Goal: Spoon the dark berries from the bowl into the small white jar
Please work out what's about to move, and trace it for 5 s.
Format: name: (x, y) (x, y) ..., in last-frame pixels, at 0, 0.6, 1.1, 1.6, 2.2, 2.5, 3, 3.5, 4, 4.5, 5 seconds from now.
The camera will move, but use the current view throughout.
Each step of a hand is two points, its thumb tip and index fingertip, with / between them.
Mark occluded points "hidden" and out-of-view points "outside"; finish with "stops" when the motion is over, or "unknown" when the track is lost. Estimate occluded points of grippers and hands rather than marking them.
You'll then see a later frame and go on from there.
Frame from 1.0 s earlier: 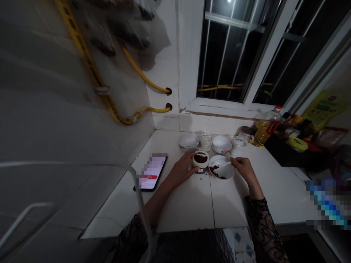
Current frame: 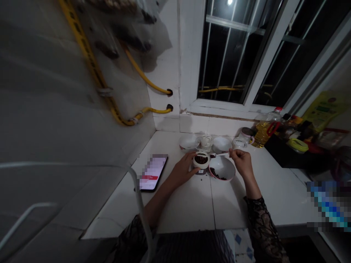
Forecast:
small white plastic spoon: (220, 154) (221, 156) (220, 168) (223, 166) (223, 162) (223, 162) (221, 158) (210, 156) (227, 163) (225, 168) (223, 165)
right hand: (229, 148)/(230, 159) (229, 152)/(229, 160) (222, 160)/(224, 168) (229, 157)/(233, 167) (230, 156)/(233, 165) (230, 155)/(234, 165) (229, 152)/(232, 163) (215, 154)/(216, 160) (232, 159)/(235, 168) (229, 159)/(233, 169) (228, 158)/(230, 169)

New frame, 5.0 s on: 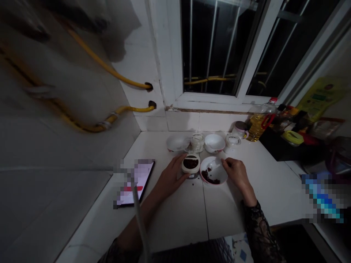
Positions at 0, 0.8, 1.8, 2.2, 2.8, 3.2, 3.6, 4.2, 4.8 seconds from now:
small white plastic spoon: (216, 166) (214, 168) (211, 157) (206, 156) (217, 173) (218, 167) (217, 166) (217, 161) (200, 157)
right hand: (221, 159)/(224, 170) (218, 161)/(222, 173) (220, 150)/(224, 162) (214, 155)/(215, 160) (220, 164)/(227, 173) (223, 158)/(229, 169) (223, 157)/(229, 168) (224, 153)/(229, 164) (206, 155)/(211, 161)

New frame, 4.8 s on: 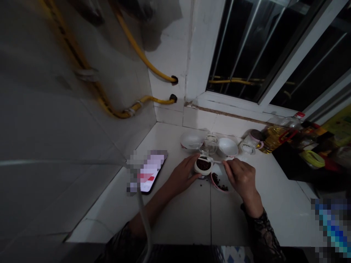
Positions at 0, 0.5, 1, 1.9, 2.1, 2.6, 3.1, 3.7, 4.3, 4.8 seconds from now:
small white plastic spoon: (216, 162) (232, 172) (226, 176) (228, 172) (229, 171) (225, 160) (224, 160) (227, 174) (227, 172) (227, 170)
left hand: (200, 173)/(200, 155) (200, 173)/(200, 155) (199, 173)/(200, 155) (199, 173)/(202, 157) (198, 173)/(205, 164) (199, 173)/(204, 165) (200, 174)/(201, 157) stops
right hand: (224, 162)/(225, 168) (238, 165)/(241, 175) (231, 166)/(235, 178) (236, 165)/(239, 176) (237, 164)/(239, 175) (236, 155)/(236, 167) (233, 160)/(232, 165) (230, 164)/(232, 174) (234, 163)/(238, 175) (235, 163)/(239, 175)

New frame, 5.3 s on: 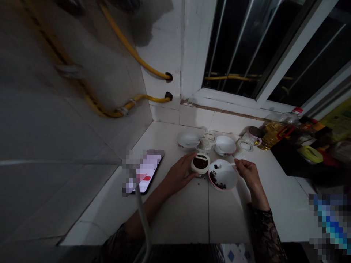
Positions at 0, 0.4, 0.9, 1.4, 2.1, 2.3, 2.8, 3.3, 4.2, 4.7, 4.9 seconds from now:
small white plastic spoon: (225, 165) (213, 160) (230, 166) (231, 171) (225, 172) (226, 171) (226, 168) (214, 159) (225, 170) stops
left hand: (197, 173)/(197, 155) (197, 172)/(197, 154) (197, 172)/(198, 155) (195, 172)/(201, 163) (197, 173)/(198, 155) stops
right hand: (234, 157)/(237, 170) (222, 162)/(222, 168) (237, 159)/(240, 170) (236, 163)/(241, 175) (231, 163)/(235, 175) (234, 162)/(238, 174) (235, 160)/(238, 171) (224, 153)/(225, 165) (230, 162)/(233, 172) stops

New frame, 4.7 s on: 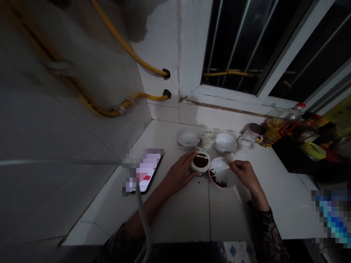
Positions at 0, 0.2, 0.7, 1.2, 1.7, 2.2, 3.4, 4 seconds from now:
small white plastic spoon: (223, 170) (224, 169) (225, 167) (221, 156) (222, 156) (225, 172) (225, 165) (213, 157)
right hand: (227, 161)/(231, 172) (230, 160)/(234, 171) (233, 159)/(237, 170) (232, 151)/(233, 164) (233, 156)/(231, 162) (228, 164)/(234, 175) (233, 158)/(236, 169) (223, 157)/(222, 163)

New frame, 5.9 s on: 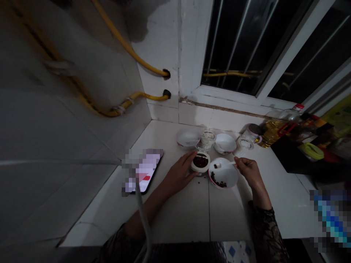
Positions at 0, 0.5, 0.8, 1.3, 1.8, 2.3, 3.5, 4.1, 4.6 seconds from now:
small white plastic spoon: (225, 164) (213, 158) (224, 159) (226, 177) (223, 171) (226, 168) (228, 165) (221, 172) (225, 166)
right hand: (234, 157)/(237, 168) (221, 158)/(221, 164) (235, 157)/(234, 164) (231, 169)/(237, 179) (229, 163)/(233, 175) (233, 160)/(237, 172) (233, 157)/(236, 166) (225, 162)/(230, 173) (232, 159)/(236, 169)

